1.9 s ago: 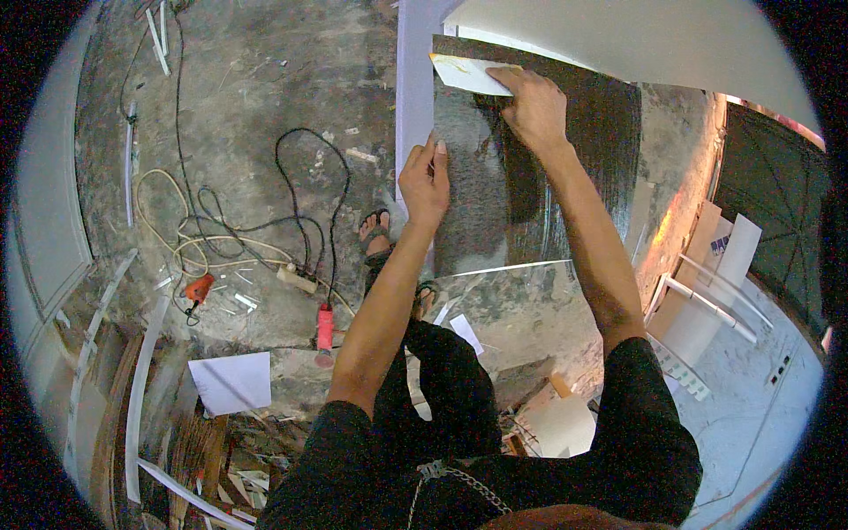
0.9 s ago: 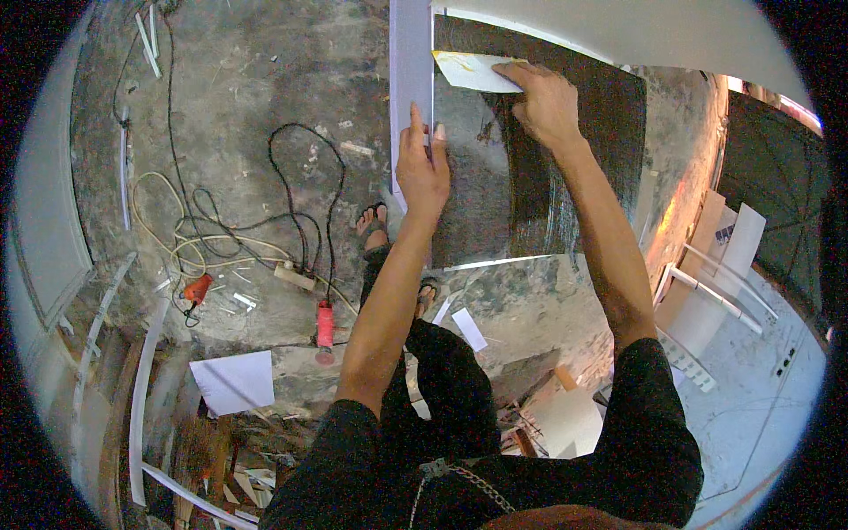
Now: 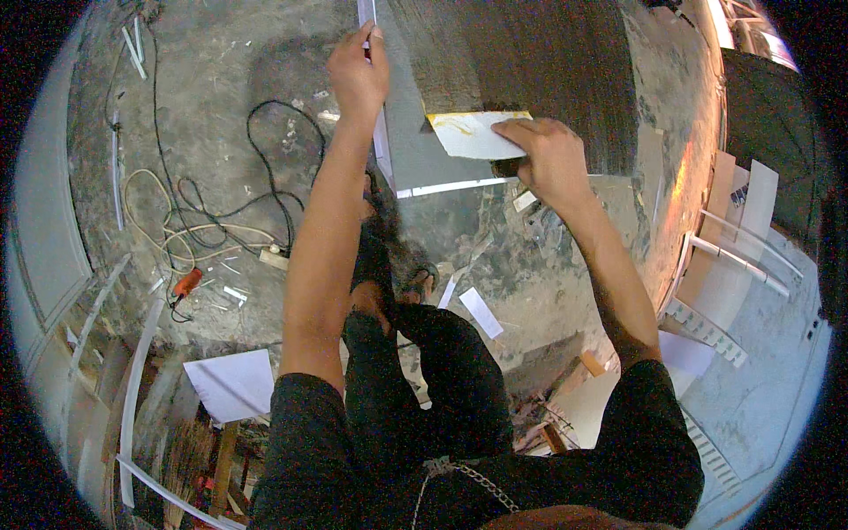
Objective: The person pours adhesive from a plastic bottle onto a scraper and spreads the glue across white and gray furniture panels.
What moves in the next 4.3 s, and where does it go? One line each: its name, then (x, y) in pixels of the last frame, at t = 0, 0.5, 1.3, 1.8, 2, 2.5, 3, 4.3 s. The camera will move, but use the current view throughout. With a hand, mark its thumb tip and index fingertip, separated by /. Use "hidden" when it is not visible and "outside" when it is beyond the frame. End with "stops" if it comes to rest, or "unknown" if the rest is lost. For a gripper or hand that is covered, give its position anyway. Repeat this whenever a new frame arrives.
white glue scraper card: (474, 134) (496, 259) outside (415, 153) (456, 141) outside (390, 18) (422, 182)
left hand: (381, 32)/(372, 24) (383, 37)/(379, 22) (392, 53)/(384, 51) (391, 52)/(384, 48) (392, 50)/(386, 47) (391, 48)/(383, 47) (391, 59)/(381, 59) (317, 263)/(321, 251)
right hand: (529, 157)/(503, 127) (539, 273)/(519, 250) (421, 18)/(425, 5) (437, 214)/(433, 174) (484, 201)/(473, 159) outside (447, 24)/(410, 2) (473, 203)/(436, 175)

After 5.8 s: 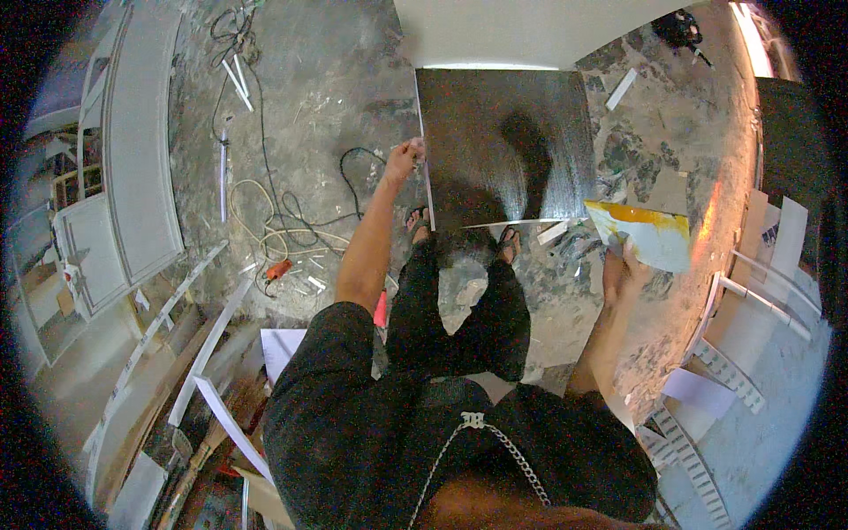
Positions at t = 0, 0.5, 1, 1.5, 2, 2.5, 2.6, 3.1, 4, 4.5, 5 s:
white glue scraper card: (643, 235) (634, 217) (623, 231) (615, 243) (644, 256) (691, 199) (688, 174) (616, 127) (657, 287) (629, 144) (531, 92)
dark gray laminate sheet: (505, 146) (502, 141) (502, 141) (498, 143) (504, 145) (466, 240) (435, 363) (424, 521) (431, 512) (430, 529) hidden
left hand: (415, 141)/(422, 145) (397, 140)/(398, 128) (407, 187)/(405, 144) (417, 137)/(415, 132) (436, 119)/(432, 120) (404, 305)/(381, 279) (384, 402)/(357, 387) outside (437, 526)/(437, 524) (400, 529)/(396, 525) (506, 281)/(479, 274)
right hand: (626, 242)/(638, 220) (619, 225)/(630, 205) (605, 240)/(617, 221) (598, 254)/(615, 232) (630, 263)/(644, 242) (676, 230)/(668, 213) (665, 211)/(656, 196) (599, 188)/(589, 172) (528, 309)/(516, 282) (630, 172)/(624, 158) (557, 108)/(540, 88)

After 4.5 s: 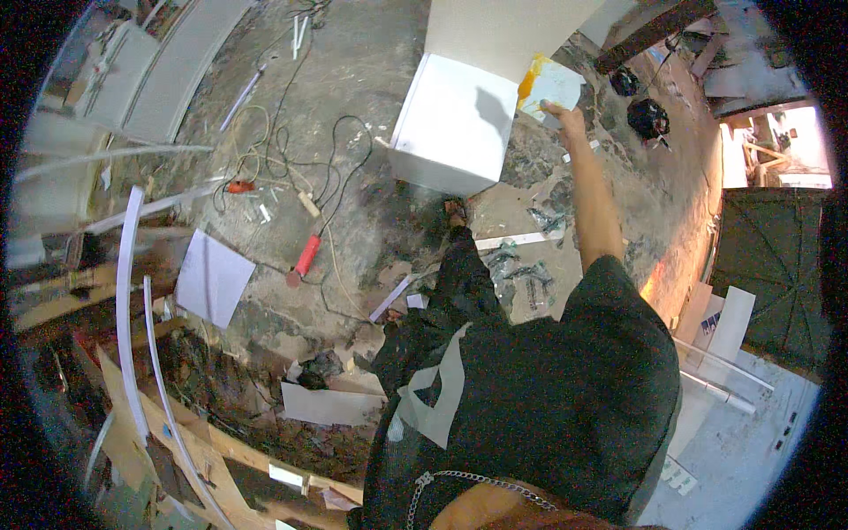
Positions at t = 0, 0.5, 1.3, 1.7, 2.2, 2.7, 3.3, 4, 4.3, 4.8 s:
white glue scraper card: (549, 87) (502, 86) (472, 124) (471, 126) (505, 90) (524, 95) (516, 89) (524, 94) (524, 92) (517, 100)
left hand: (229, 466)/(226, 461) (440, 202)/(419, 194) (407, 152)/(384, 146) (395, 166)/(377, 159) (401, 167)/(399, 179) (423, 177)/(409, 184) (432, 202)/(419, 199) stops
right hand: (548, 104)/(547, 102) (517, 100)/(508, 84) (492, 134)/(482, 119) (490, 142)/(479, 120) (519, 105)/(512, 86) (536, 109)/(530, 92) (529, 104)/(524, 87) (533, 108)/(530, 90) (536, 106)/(531, 89) (532, 112)/(525, 95)

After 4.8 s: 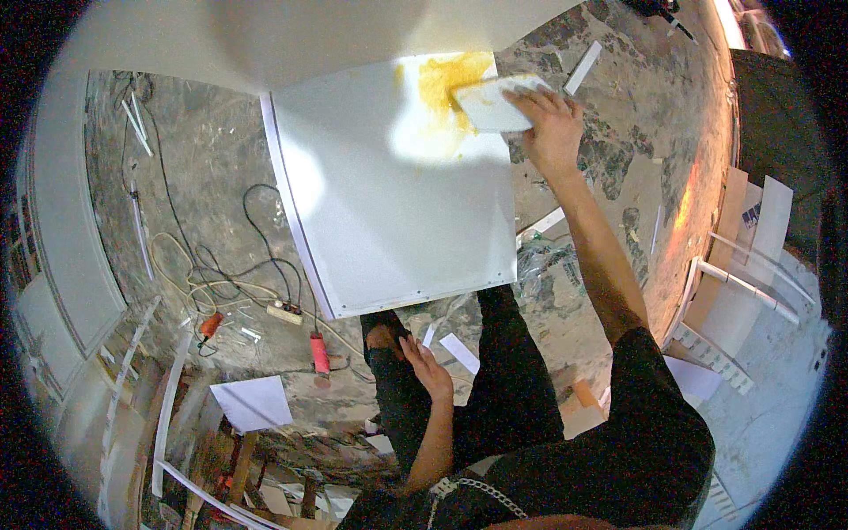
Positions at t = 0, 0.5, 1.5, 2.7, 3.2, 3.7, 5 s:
white glue scraper card: (497, 103) (474, 77) (448, 73) (464, 71) (464, 78) (479, 89) (519, 316)
left hand: (424, 347)/(403, 337) (423, 347)/(404, 337) (417, 349)/(398, 337) (414, 347)/(395, 337) (403, 347)/(387, 336) (366, 362)/(354, 349) (415, 375)/(399, 360)
right hand: (534, 120)/(509, 88) (516, 97)/(491, 68) (490, 91)/(462, 61) (510, 92)/(478, 63) (513, 92)/(481, 66) (527, 100)/(499, 79) (547, 328)/(530, 311)

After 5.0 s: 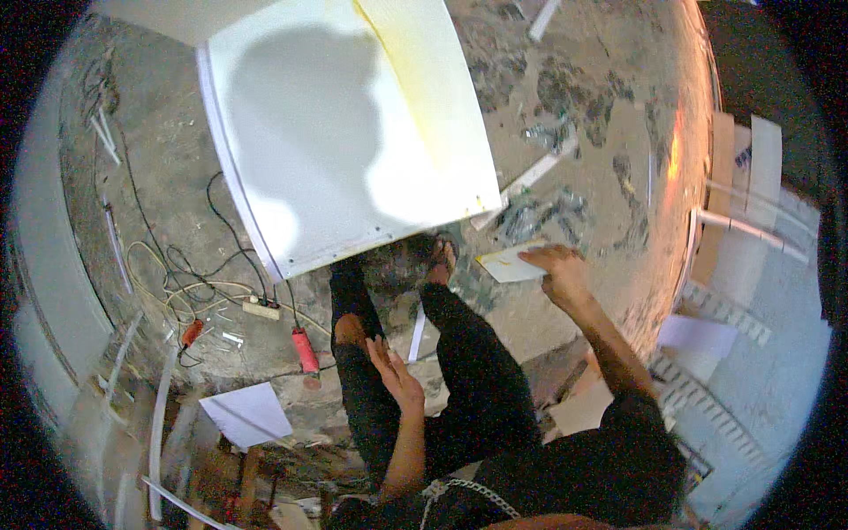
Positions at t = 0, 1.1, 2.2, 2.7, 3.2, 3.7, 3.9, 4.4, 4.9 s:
white glue scraper card: (511, 262) (346, 12) (350, 12) outside (372, 14) (428, 140) (457, 212) (421, 210) (296, 25)
left hand: (395, 352)/(375, 337) (405, 324)/(400, 306) (408, 321)/(403, 306) (406, 321)/(401, 305) (392, 332)/(387, 313) (412, 339)/(405, 326) (421, 345)/(414, 331) (418, 346)/(410, 332) (390, 330)/(385, 315)
right hand: (548, 272)/(523, 254) (395, 28)/(358, 0) (398, 24)/outside (391, 6)/outside (418, 23)/(387, 4) (487, 161)/(456, 131) (502, 232)/(475, 205) (469, 239)/(431, 187) (337, 30)/(310, 7)

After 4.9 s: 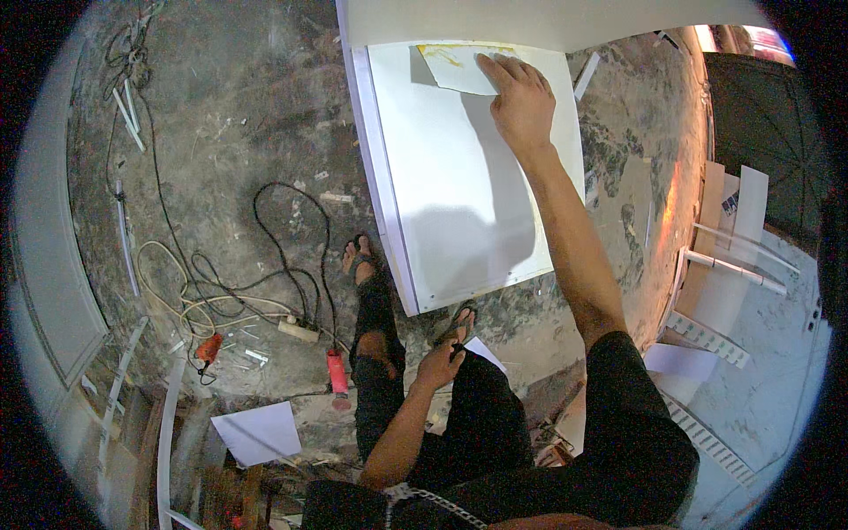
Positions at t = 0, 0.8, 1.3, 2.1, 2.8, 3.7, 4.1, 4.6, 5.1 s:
white glue scraper card: (461, 69) (447, 88) (452, 63) (456, 57) (492, 114) (522, 317) (444, 98) (412, 66) (410, 96)
left hand: (464, 354)/(453, 341) (468, 353)/(456, 332) (469, 353)/(458, 331) (465, 350)/(454, 332) (468, 356)/(457, 340) (476, 360)/(469, 342) (471, 348)/(462, 332) (462, 339)/(460, 314) (463, 339)/(458, 314)
right hand: (501, 91)/(484, 59) (484, 108)/(468, 75) (488, 84)/(472, 54) (500, 76)/(478, 49) (544, 134)/(517, 108) (556, 331)/(539, 312) (497, 132)/(472, 92) (449, 88)/(423, 54) (450, 117)/(425, 81)

